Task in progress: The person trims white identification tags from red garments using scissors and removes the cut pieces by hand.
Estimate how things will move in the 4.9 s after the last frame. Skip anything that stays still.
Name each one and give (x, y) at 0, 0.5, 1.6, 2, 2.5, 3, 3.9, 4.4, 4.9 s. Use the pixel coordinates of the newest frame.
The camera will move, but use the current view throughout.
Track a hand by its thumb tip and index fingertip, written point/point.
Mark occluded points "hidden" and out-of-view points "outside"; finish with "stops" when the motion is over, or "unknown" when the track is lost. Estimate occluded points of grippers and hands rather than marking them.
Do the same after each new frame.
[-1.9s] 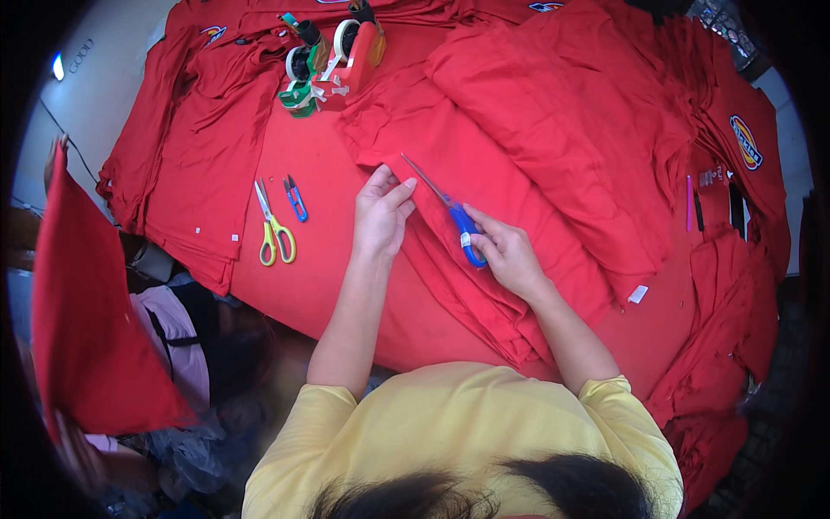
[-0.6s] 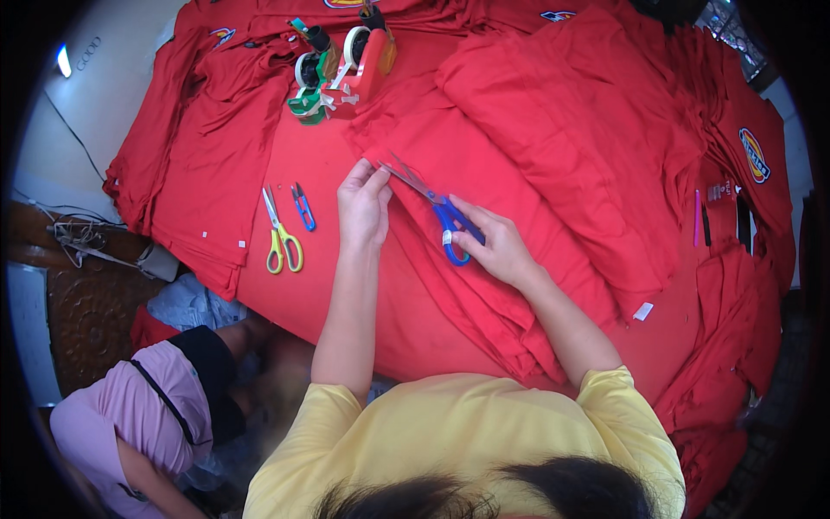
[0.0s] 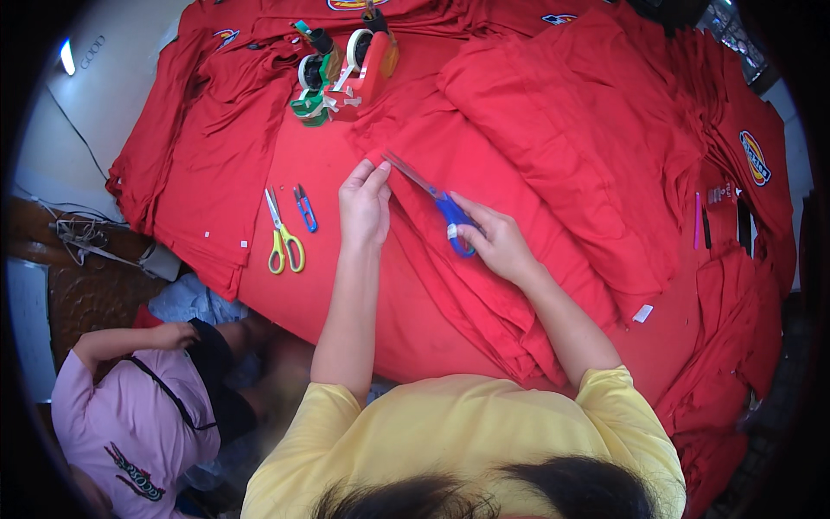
blue-handled scissors: (441, 200) (440, 197) (455, 204) (450, 202) (454, 211) (455, 209) (587, 325) (662, 358) (657, 373)
red T-shirt: (477, 228) (479, 227) (482, 230) (482, 230) (483, 230) (482, 230) (476, 235) (495, 234) (495, 234)
left hand: (390, 165)/(388, 148) (405, 174)/(403, 155) (402, 173)/(404, 157) (408, 176)/(411, 161) (408, 179)/(406, 159) (417, 185)/(408, 163) (367, 152)/(352, 130) (386, 248)/(359, 218) (462, 281)/(469, 259)
right hand: (458, 228)/(455, 191) (456, 231)/(457, 191) (471, 240)/(473, 196) (469, 232)/(466, 198) (469, 247)/(469, 201) (477, 240)/(466, 209) (589, 347)/(598, 309) (654, 373)/(669, 364) (607, 351)/(607, 329)

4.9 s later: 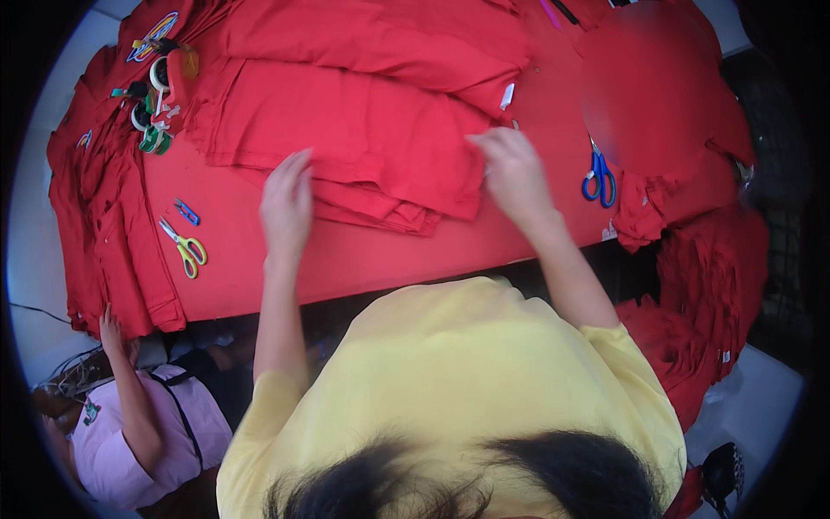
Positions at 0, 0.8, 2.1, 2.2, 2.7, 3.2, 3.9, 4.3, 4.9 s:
blue-handled scissors: (597, 166) (597, 166) (597, 166) (597, 166) (597, 166) (597, 166) (599, 156) (600, 131) (602, 114)
red T-shirt: (350, 132) (350, 132) (329, 92) (367, 20) (381, 36) (375, 28) stops
left hand: (309, 178)/(305, 157) (381, 209)/(375, 174) (144, 80)/(152, 75) (172, 18)/(178, 12) (244, 6)/(224, 9) (449, 158)/(454, 120) (348, 283)/(330, 245) (311, 220)/(273, 192) (240, 175)/(202, 173)
right hand: (503, 159)/(487, 137) (450, 228)/(456, 184) (541, 93)/(542, 87) (569, 29)/(568, 26) (521, 27)/(525, 27) (520, 171)/(548, 149) (598, 178)/(611, 161) (599, 147)/(603, 137) (589, 132)/(607, 117)

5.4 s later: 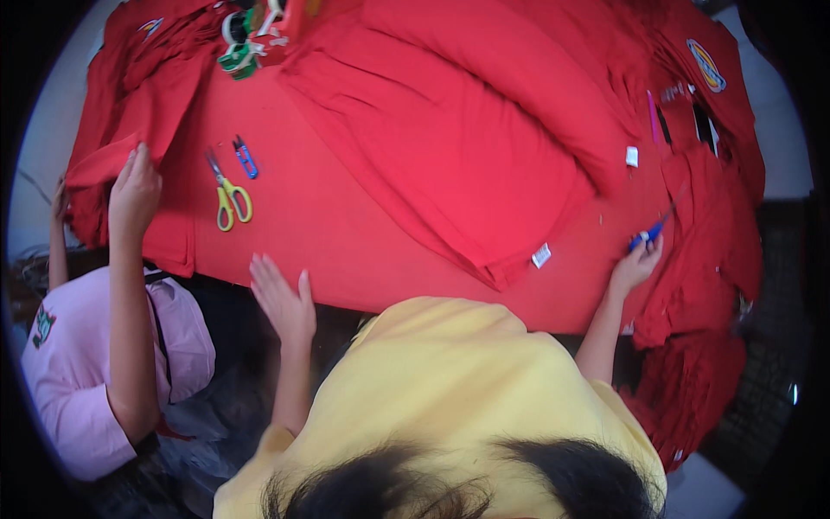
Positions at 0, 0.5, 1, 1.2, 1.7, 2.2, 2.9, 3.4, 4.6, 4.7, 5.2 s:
blue-handled scissors: (655, 230) (626, 266) (601, 246) (543, 256) (515, 251) (534, 267) (529, 260) (523, 259) (505, 237) (504, 237) (490, 221)
red T-shirt: (447, 156) (450, 158) (472, 152) (469, 147) (473, 148) (487, 162) (492, 166) (486, 168) (477, 163) (476, 163) (469, 158)
left hand: (304, 267)/(265, 251) (410, 177)/(392, 185) (407, 88)/(422, 97) (444, 147)/(443, 144) (474, 180)/(477, 166) (500, 215)/(502, 192) (506, 236)/(499, 196) (501, 240)/(491, 198) (470, 214)/(453, 171) (470, 214)/(453, 171) (452, 201)/(437, 161)
right hand: (644, 239)/(658, 233) (625, 281)/(634, 269) (597, 261)/(604, 236) (540, 280)/(544, 248) (508, 292)/(530, 251) (532, 298)/(546, 256) (537, 293)/(535, 251) (533, 292)/(530, 248) (522, 269)/(510, 231) (521, 268)/(510, 229) (509, 249)/(495, 209)

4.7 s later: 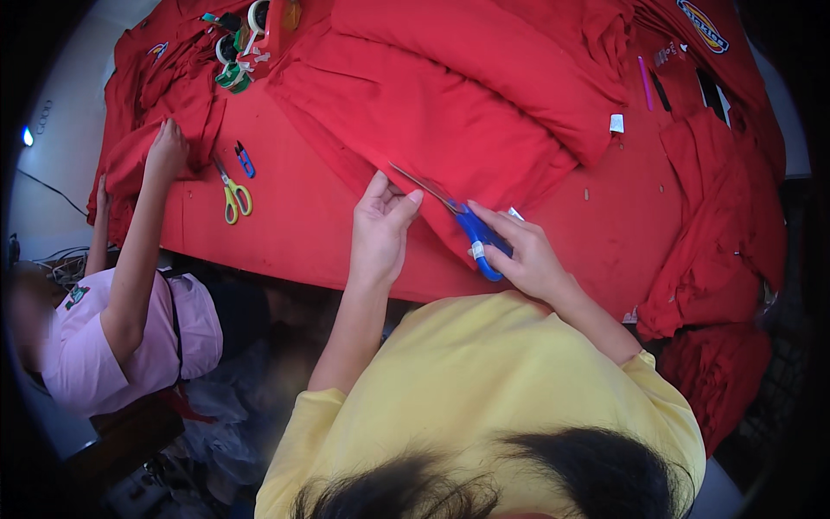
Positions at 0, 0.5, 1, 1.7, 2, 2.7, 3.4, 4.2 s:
blue-handled scissors: (462, 215) (447, 201) (436, 187) (419, 171) (408, 167) (398, 154) (395, 146) (377, 74)
red T-shirt: (434, 145) (428, 142) (422, 137) stops
left hand: (420, 194)/(406, 155) (404, 184)/(392, 147) (394, 171)/(386, 139) (380, 156)/(372, 128) (373, 152)/(363, 123) (360, 141)/(351, 114) (355, 135)/(347, 108) (361, 125)/(355, 112)
right hand: (485, 247)/(474, 208) (472, 228)/(457, 189) (456, 221)/(445, 178) (449, 197)/(432, 162) (434, 195)/(425, 160) (428, 179)/(412, 145) (420, 169)/(406, 144) (360, 101)/(381, 75)

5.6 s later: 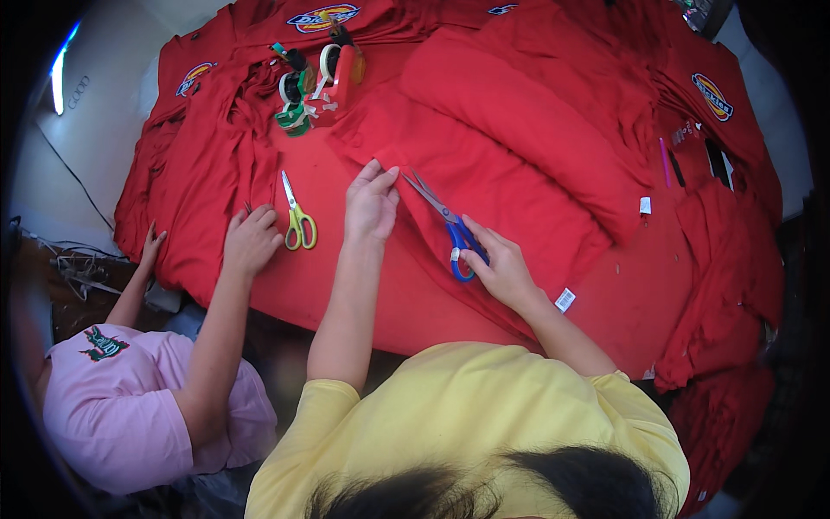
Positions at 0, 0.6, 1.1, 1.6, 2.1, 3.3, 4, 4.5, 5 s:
blue-handled scissors: (450, 221) (442, 204) (438, 201) (437, 195) (426, 184) (409, 162) (409, 161) (407, 159) (415, 140)
left hand: (393, 170)/(390, 153) (405, 172)/(401, 152) (406, 175)/(401, 149) (398, 168)/(391, 144) (398, 167)/(393, 144) (376, 147)/(371, 126) (373, 145)/(370, 125) (378, 149)/(372, 125) (391, 152)/(381, 123)
right hand: (464, 255)/(468, 219) (453, 234)/(458, 200) (454, 230)/(452, 200) (453, 222)/(448, 196) (445, 210)/(439, 185) (429, 189)/(421, 168) (429, 183)/(419, 164) (428, 182)/(419, 162) (429, 165)/(423, 143)

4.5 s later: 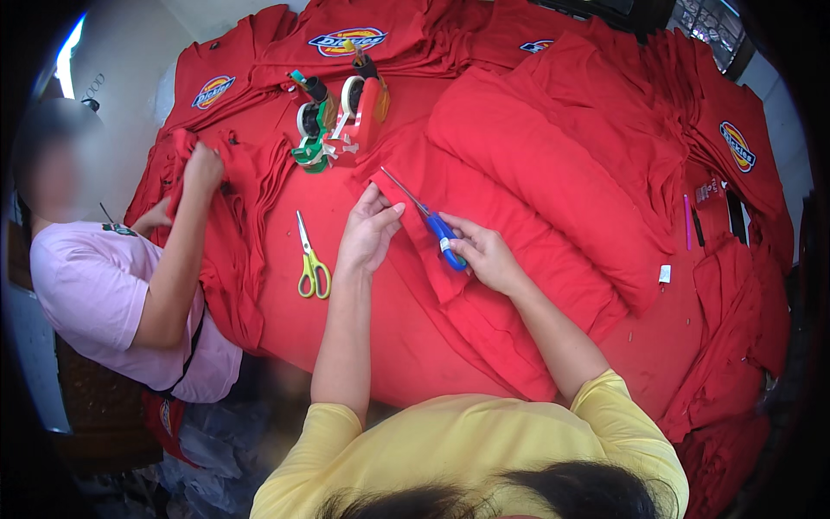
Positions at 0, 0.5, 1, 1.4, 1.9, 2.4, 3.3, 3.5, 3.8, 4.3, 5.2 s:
blue-handled scissors: (431, 218) (441, 200) (451, 201) (464, 237) (469, 225) (503, 245) (655, 375) stops
red T-shirt: (493, 259) (497, 262) (497, 263) (495, 267) (494, 269) (489, 271) (488, 261) (498, 277) (510, 310) stops
left hand: (401, 206)/(396, 175) (414, 210)/(405, 175) (386, 194)/(399, 183) (405, 203)/(403, 190) (417, 208)/(415, 192) (382, 215)/(383, 216) (403, 196)/(383, 169) (395, 213)/(388, 195) (370, 278)/(367, 266) (448, 303)/(447, 287) (322, 248)/(324, 246)
right hand: (450, 244)/(443, 219) (454, 228)/(448, 200) (457, 237)/(459, 202) (489, 269)/(481, 228) (490, 253)/(481, 215) (519, 277)/(512, 241) (587, 354)/(598, 335) (517, 364)/(519, 344) (578, 419)/(578, 415) (586, 422)/(596, 401) (596, 409)/(599, 400)

